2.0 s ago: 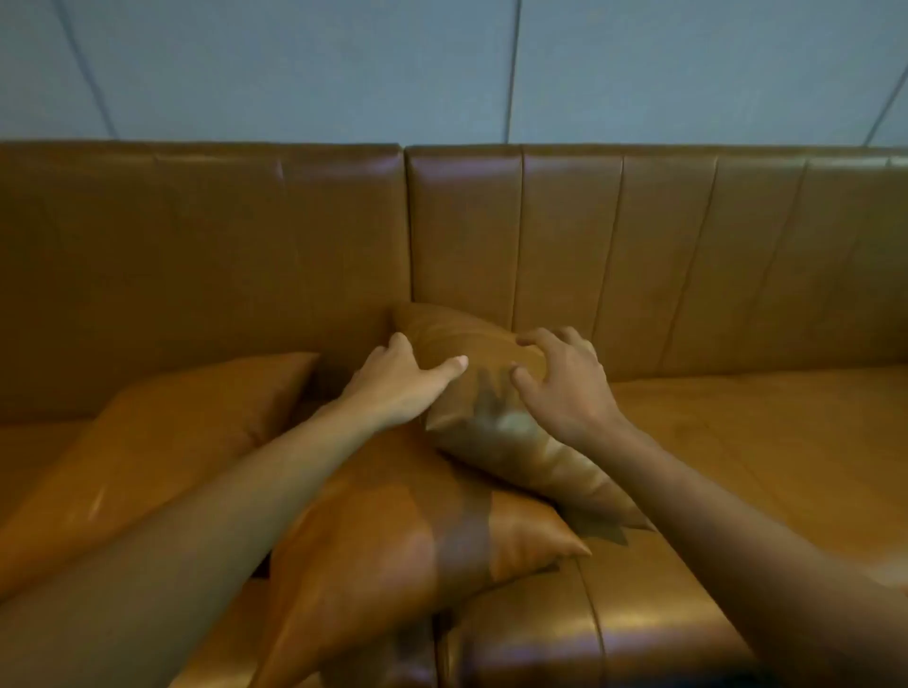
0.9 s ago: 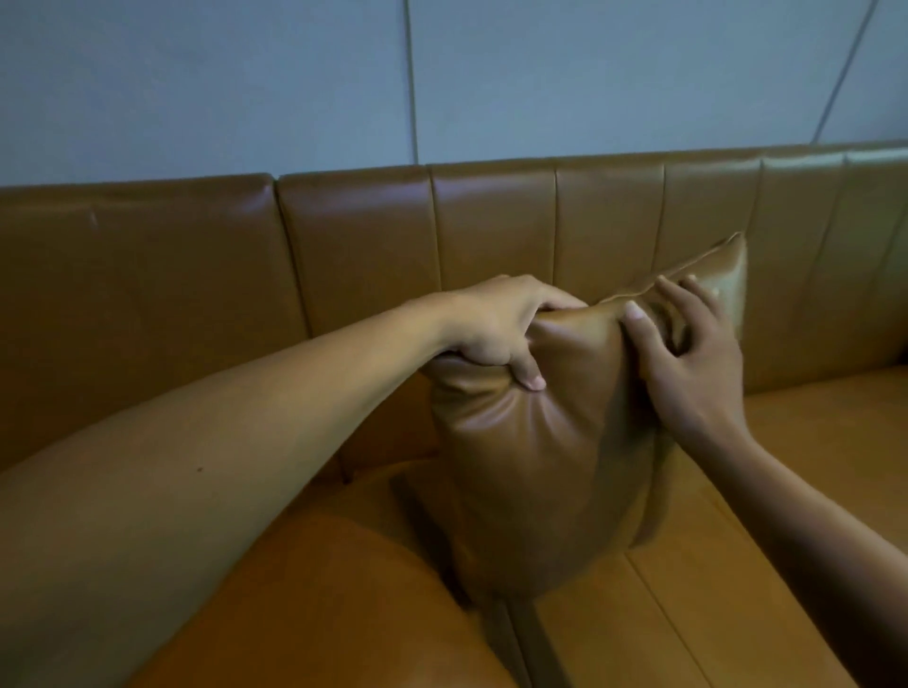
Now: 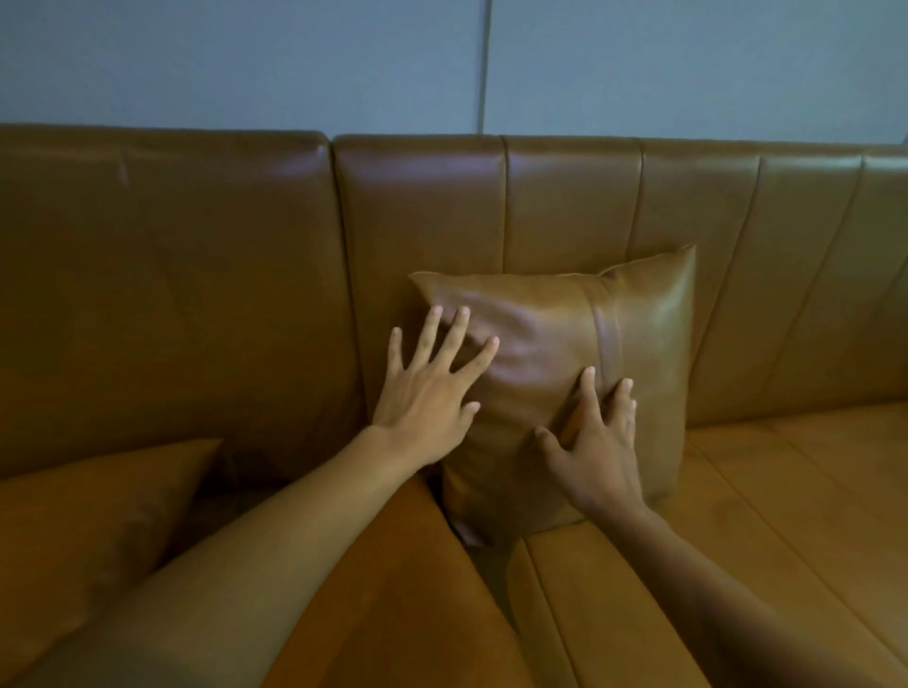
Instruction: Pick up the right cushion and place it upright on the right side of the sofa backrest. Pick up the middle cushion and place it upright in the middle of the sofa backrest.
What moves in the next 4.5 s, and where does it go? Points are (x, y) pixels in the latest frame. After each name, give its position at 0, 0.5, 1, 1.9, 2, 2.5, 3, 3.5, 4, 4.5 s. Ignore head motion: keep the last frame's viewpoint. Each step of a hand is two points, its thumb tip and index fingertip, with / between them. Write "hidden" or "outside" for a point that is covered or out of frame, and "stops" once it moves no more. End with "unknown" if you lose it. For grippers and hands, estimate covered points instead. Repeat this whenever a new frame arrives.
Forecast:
tan leather cushion: (390, 610) (390, 610) (390, 610) (322, 621) (289, 646) outside outside outside (329, 561) (236, 459)
left hand: (481, 400)/(496, 332) (271, 570)/(273, 509) outside/(137, 679) outside outside outside unknown
right hand: (537, 424)/(595, 366) (442, 560)/(472, 550) (428, 653)/(488, 615) (558, 687)/outside outside unknown

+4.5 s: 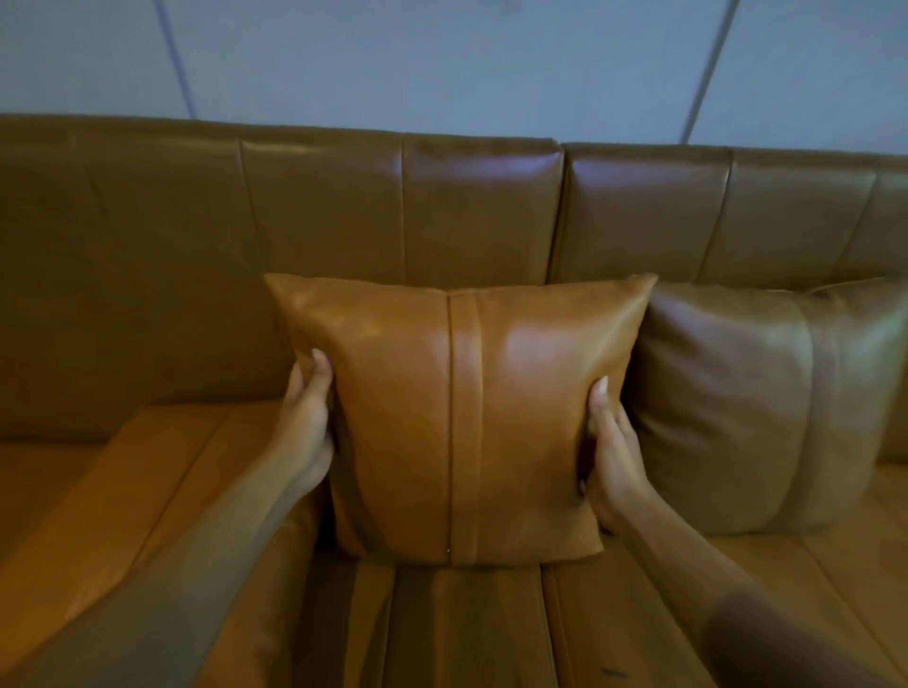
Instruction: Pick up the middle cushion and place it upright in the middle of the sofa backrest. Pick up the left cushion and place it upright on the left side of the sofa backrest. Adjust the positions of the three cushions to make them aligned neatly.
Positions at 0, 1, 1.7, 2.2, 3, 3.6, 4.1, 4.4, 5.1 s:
tan leather cushion: (463, 423) (504, 425) stops
tan leather cushion: (149, 532) (149, 532) (149, 566) (140, 554) (203, 438) (221, 425) stops
left hand: (322, 346)/(324, 332) (261, 431)/(245, 424) (65, 597)/outside (48, 626)/outside (151, 533)/(70, 486) (199, 519)/(132, 492) (245, 543)/(175, 503) (412, 502)/(343, 422) (587, 509)/(483, 384)
right hand: (597, 380)/(583, 372) (537, 498)/(576, 513) (226, 508)/(308, 513) (198, 536)/(259, 480) (276, 487)/(334, 411) (312, 474)/(348, 417) (325, 500)/(348, 432) (456, 496)/(485, 410) (653, 535)/(694, 449)

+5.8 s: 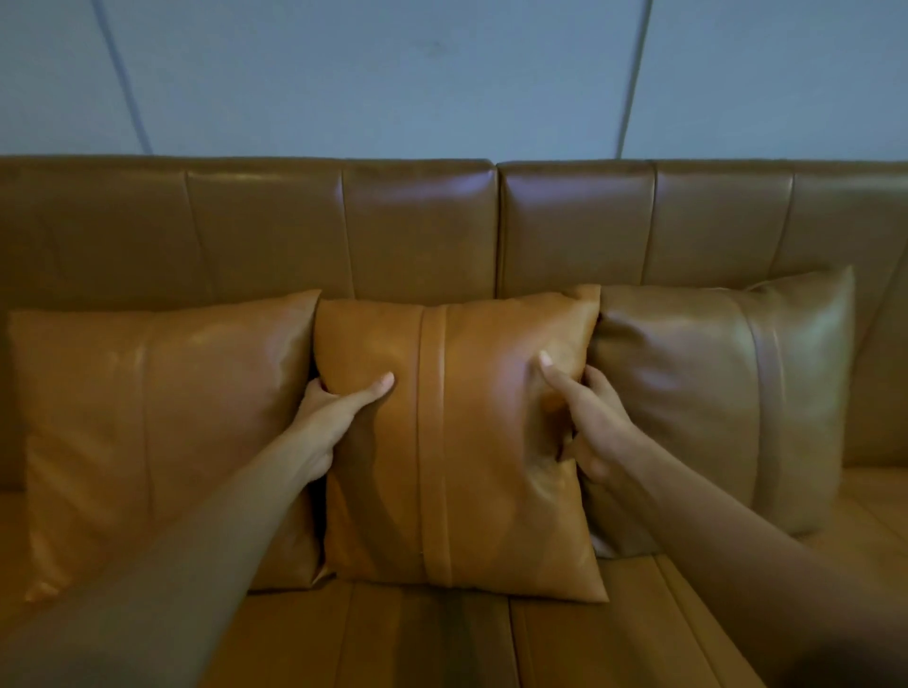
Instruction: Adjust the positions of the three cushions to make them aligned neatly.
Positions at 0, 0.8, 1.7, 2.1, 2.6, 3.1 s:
tan leather cushion: (454, 444) (441, 422) stops
left hand: (400, 373)/(344, 375) (389, 371)/(306, 360) (388, 371)/(294, 353) (392, 365)/(303, 367) (228, 394)/(97, 389) (165, 455)/(67, 518)
right hand: (541, 356)/(559, 361) (525, 295)/(554, 306) (533, 328)/(573, 265) (494, 326)/(533, 276) (356, 368)/(355, 310) (269, 384)/(255, 304)

